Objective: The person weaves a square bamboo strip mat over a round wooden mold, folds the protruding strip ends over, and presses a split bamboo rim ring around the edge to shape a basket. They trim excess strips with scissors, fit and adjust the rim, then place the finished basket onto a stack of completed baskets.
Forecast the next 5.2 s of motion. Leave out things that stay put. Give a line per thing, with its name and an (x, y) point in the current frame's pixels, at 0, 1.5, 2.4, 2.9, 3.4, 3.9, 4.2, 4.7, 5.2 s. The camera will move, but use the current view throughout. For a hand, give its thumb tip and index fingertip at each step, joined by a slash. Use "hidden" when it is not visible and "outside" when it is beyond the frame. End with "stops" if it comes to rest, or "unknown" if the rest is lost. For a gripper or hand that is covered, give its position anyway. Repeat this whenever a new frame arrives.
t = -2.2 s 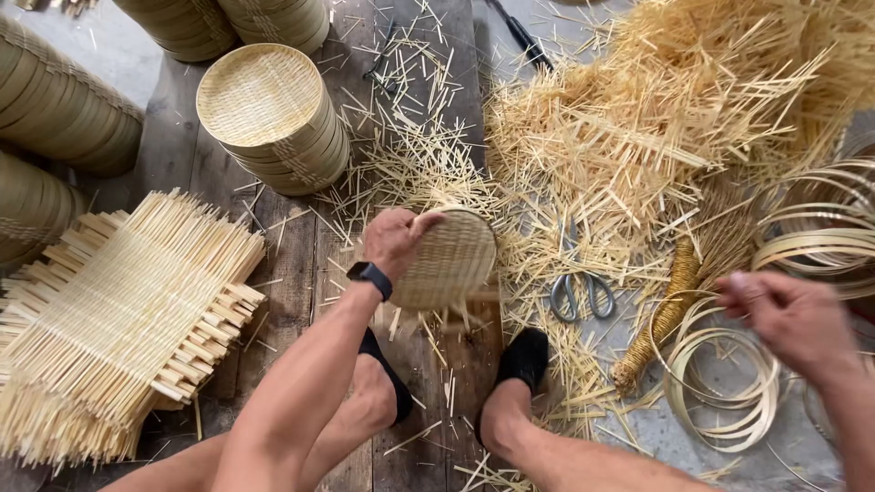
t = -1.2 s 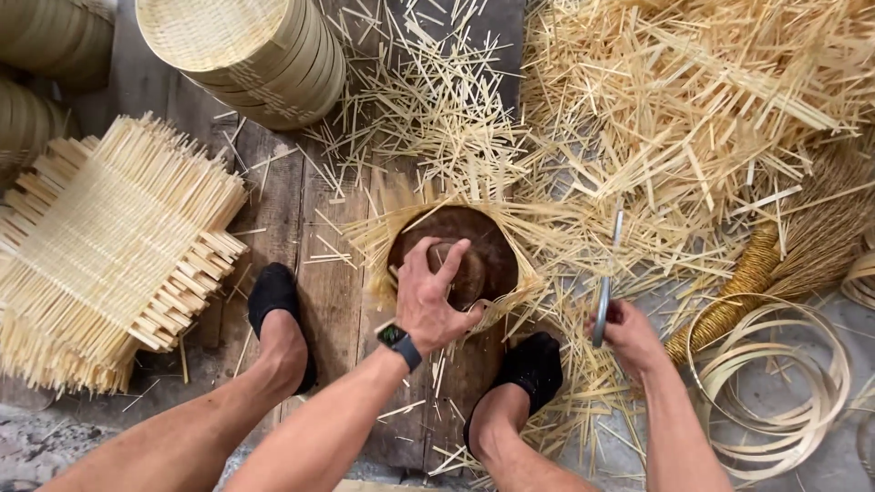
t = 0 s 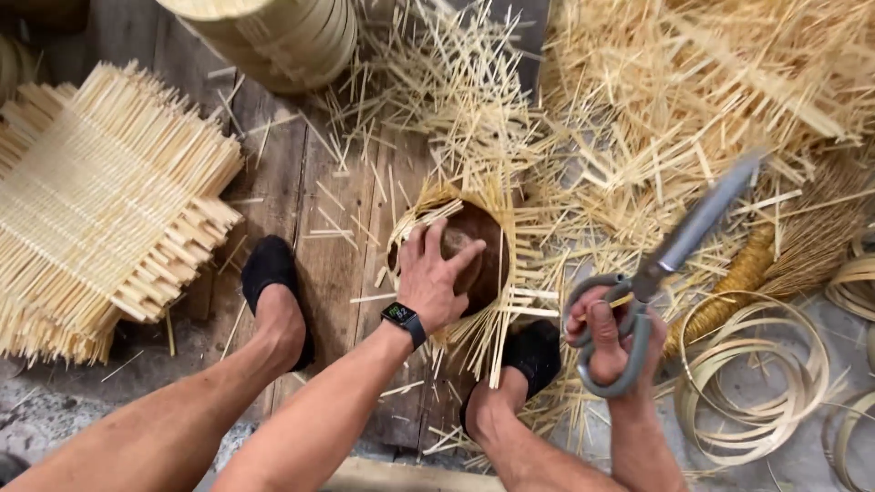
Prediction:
large metal scissors: (651, 277) (564, 262) (552, 253) (549, 256) (523, 247) (547, 266) (537, 248) (532, 254) (536, 261)
round dark wooden mold: (454, 257) (475, 257) (467, 267) (462, 269) (458, 282) (455, 271) (457, 273) (446, 275) (442, 274)
round woven bamboo basket: (454, 260) (474, 260) (464, 266) (463, 267) (458, 279) (455, 271) (457, 273) (446, 275) (442, 274)
left hand: (464, 304)/(482, 248) (490, 292)/(485, 234) (487, 289)/(450, 221) (474, 306)/(476, 234) (460, 311)/(485, 254) (470, 308)/(475, 243) (459, 318)/(486, 266) (462, 315)/(473, 250) (458, 311)/(466, 244)
right hand: (597, 303)/(587, 305) (564, 288)/(583, 288) (542, 272)/(575, 264) (551, 294)/(568, 258) (570, 265)/(568, 261) (567, 274)/(568, 276) (560, 268)/(562, 257) (557, 269)/(561, 256) (562, 276)/(569, 277)

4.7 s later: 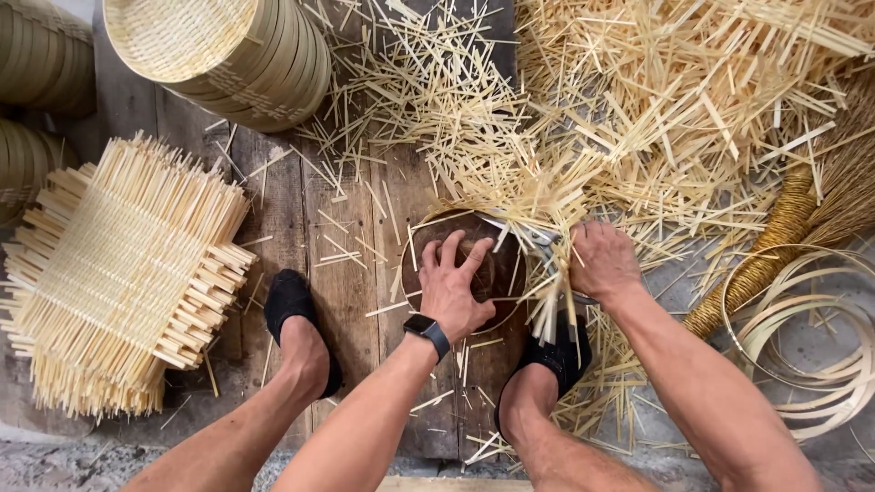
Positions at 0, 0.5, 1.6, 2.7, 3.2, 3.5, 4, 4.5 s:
large metal scissors: (547, 241) (553, 246) (653, 212) stops
round dark wooden mold: (463, 271) (460, 270) (473, 272) (484, 290) (479, 243) (518, 274) (584, 283) (611, 289)
round woven bamboo basket: (463, 271) (460, 270) (473, 272) (484, 291) (479, 246) (500, 254) (447, 255) (453, 210)
left hand: (487, 308)/(487, 241) (481, 305)/(479, 237) (463, 211)/(448, 200) (432, 266)/(425, 263) (439, 276)/(443, 271) (481, 289)/(471, 263) (393, 212)/(404, 227) (454, 288)/(469, 260)
right hand: (583, 244)/(585, 229) (589, 251)/(597, 249) (594, 254)/(628, 240) (544, 281)/(544, 284) (527, 275)/(523, 281) (496, 320)/(536, 242) (618, 304)/(600, 262) (646, 312)/(628, 282)

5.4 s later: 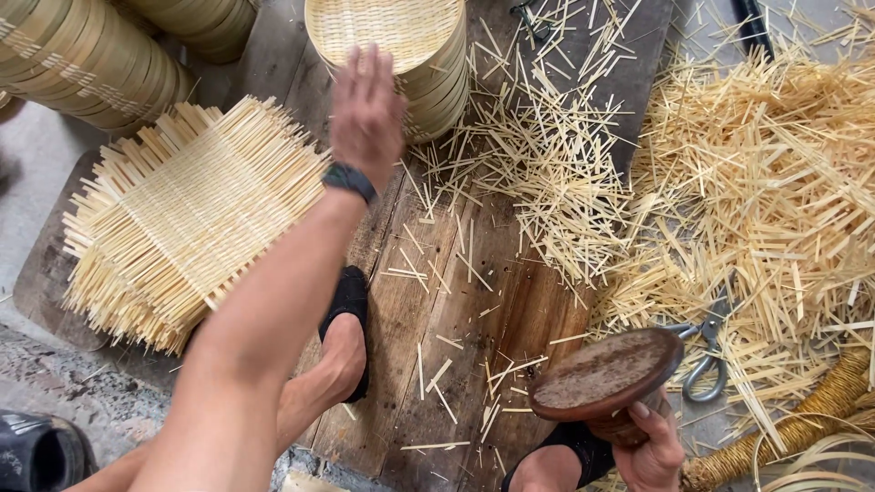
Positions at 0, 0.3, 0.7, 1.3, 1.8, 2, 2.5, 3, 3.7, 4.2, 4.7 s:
round dark wooden mold: (607, 377) (538, 338) (530, 301) (526, 305) hidden hidden hidden hidden hidden hidden hidden
square woven bamboo mat: (202, 208) (202, 208) (194, 204) (186, 176) (523, 314) (523, 309) (533, 301) (522, 322) (546, 300) (550, 326) (542, 318)
stack of round bamboo baskets: (396, 66) (396, 66) (396, 66) (396, 66) (396, 66) (396, 66) (396, 66) (398, 60) (436, 87) stops
left hand: (393, 87)/(386, 54) (484, 308)/(485, 304) (273, 239)/(305, 217) (181, 168)/(188, 174) (556, 422)/(568, 412) (533, 430)/(557, 381) (469, 242)/(445, 222) (434, 139)/(363, 115) (494, 313)/(475, 277) (505, 341)/(515, 300) (500, 381)/(540, 339)
right hand: (640, 404)/(633, 366) (608, 343)/(572, 322) (576, 352)/(564, 358) (578, 362)/(564, 365) (653, 360)/(613, 346) (608, 367)/(597, 359) (646, 359)/(639, 343) (714, 471)/(702, 455) (570, 365)/(608, 347) (570, 374)/(613, 354) (581, 375)/(623, 357)

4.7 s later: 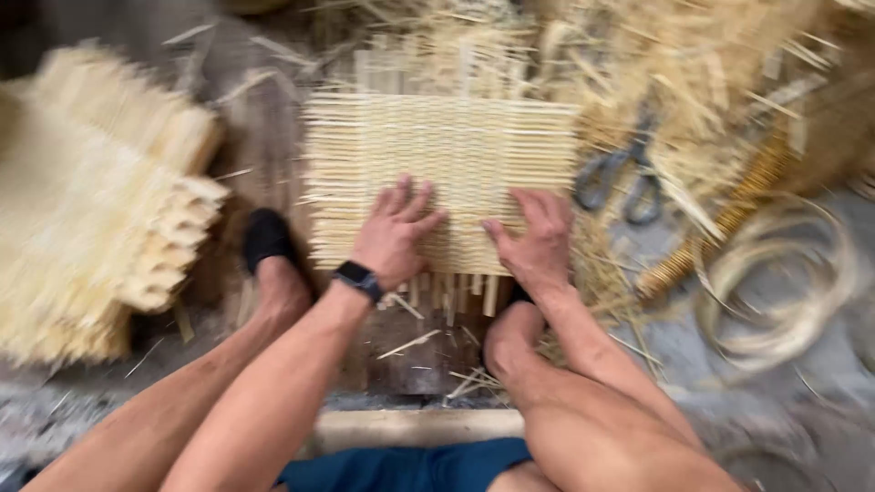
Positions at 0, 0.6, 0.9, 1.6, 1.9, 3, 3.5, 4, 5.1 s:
square woven bamboo mat: (437, 184) (437, 173) (435, 179) (429, 193) (437, 197) (413, 206) stops
thin bamboo rim ring: (759, 253) (774, 285) (837, 223) (476, 76) (480, 86) (466, 143) (398, 300) (439, 347) (420, 191)
left hand: (422, 262)/(446, 208) (432, 265)/(453, 203) (490, 200)/(468, 144) (424, 199)/(413, 192) (421, 236)/(435, 209) (256, 163)/(326, 153) (361, 189)/(392, 175) (385, 143)/(404, 227) (340, 148)/(349, 141)
right hand: (490, 225)/(522, 194) (700, 316)/(706, 302) (715, 272)/(704, 254) (542, 127)/(570, 115) (543, 120)/(550, 127) (566, 138)/(532, 148) (414, 216)/(410, 133) (424, 206)/(427, 204) (511, 186)/(522, 172)

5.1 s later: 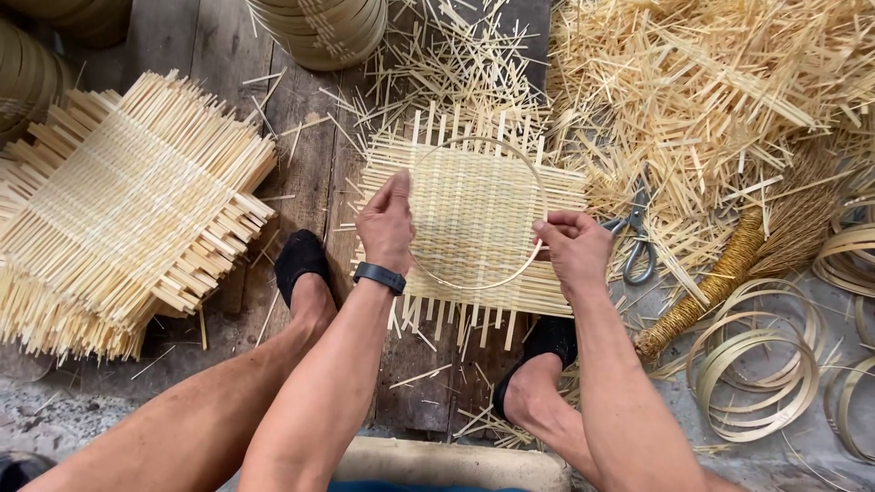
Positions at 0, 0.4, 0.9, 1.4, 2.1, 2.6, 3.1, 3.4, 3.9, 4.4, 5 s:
large metal scissors: (634, 225) (634, 225) (634, 225) (634, 225) (634, 225) (634, 225) (634, 225) (634, 225) (634, 225) (633, 222) (639, 360)
round dark wooden mold: hidden hidden hidden hidden hidden hidden hidden hidden (475, 177) (477, 206) (469, 199)
square woven bamboo mat: (474, 225) (474, 225) (474, 225) (474, 225) (474, 218) (463, 217) (462, 212) (462, 237) (489, 176) (507, 193) (499, 183)
thin bamboo rim ring: (474, 213) (465, 231) (465, 235) (463, 233) (475, 233) (463, 234) (459, 225) (557, 264) (734, 333) (739, 319) (739, 319)
left hand: (405, 176)/(407, 174) (405, 222)/(399, 211) (405, 232)/(400, 222) (403, 228)/(398, 221) (472, 173)/(474, 174) (468, 160)/(450, 188) (440, 158)/(422, 193) (438, 170)/(439, 189) (468, 232)/(472, 223) (496, 232)/(476, 177) (486, 230)/(469, 174)
right hand: (539, 222)/(547, 213) (526, 236)/(535, 223) (527, 235)/(534, 230) (528, 234)/(533, 230) (426, 288)/(434, 234) (495, 173)/(494, 190) (501, 178)/(497, 209) (505, 194)/(501, 214) (636, 273)/(642, 279) (592, 268)/(614, 265) (627, 406)/(635, 395)

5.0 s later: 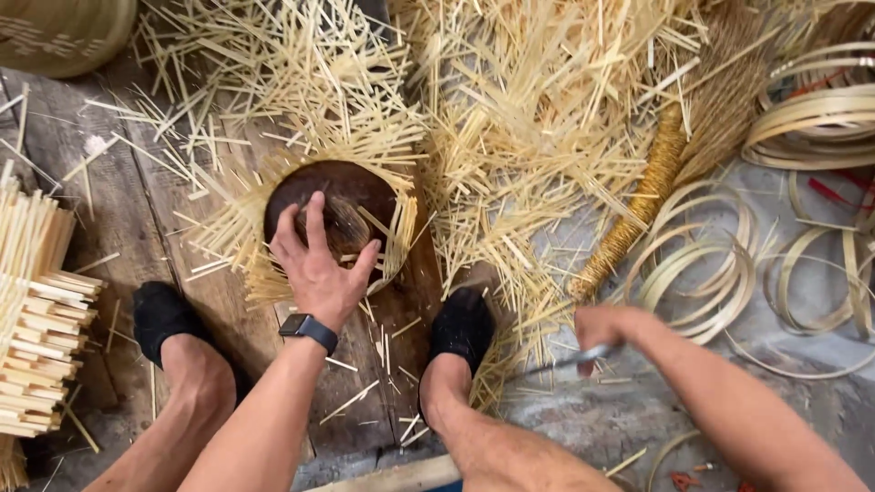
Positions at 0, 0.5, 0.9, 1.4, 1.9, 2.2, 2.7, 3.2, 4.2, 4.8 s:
large metal scissors: (574, 359) (603, 99) (502, 264) (528, 253) (462, 230) (453, 214) (463, 214) (442, 211) (450, 203) (463, 216)
round dark wooden mold: (332, 221) (344, 239) (340, 236) (345, 243) (354, 244) (363, 244) (367, 250) (364, 245) (365, 255) (357, 256)
square woven bamboo mat: (328, 225) (340, 244) (336, 239) (342, 246) (352, 247) (361, 247) (367, 253) (365, 251) (361, 256) (356, 253)
heap of bamboo strip offcuts: (540, 89) (583, 11) (545, 12) stops
left hand: (370, 246)/(317, 193) (377, 261)/(325, 204) (377, 258)/(323, 200) (385, 250)/(327, 206) (403, 254)/(340, 210) (408, 266)/(359, 210) (397, 280)/(370, 216) (404, 277)/(357, 212) (389, 279)/(344, 210) (399, 263)/(330, 223)
right hand: (587, 374)/(597, 356) (604, 113)/(631, 120) (512, 275)/(525, 271) (516, 271)/(541, 262) (465, 247)/(497, 238) (472, 235)/(493, 213) (488, 216)/(504, 208) (467, 216)/(484, 197) (482, 214)/(496, 192) (474, 223)/(495, 199)

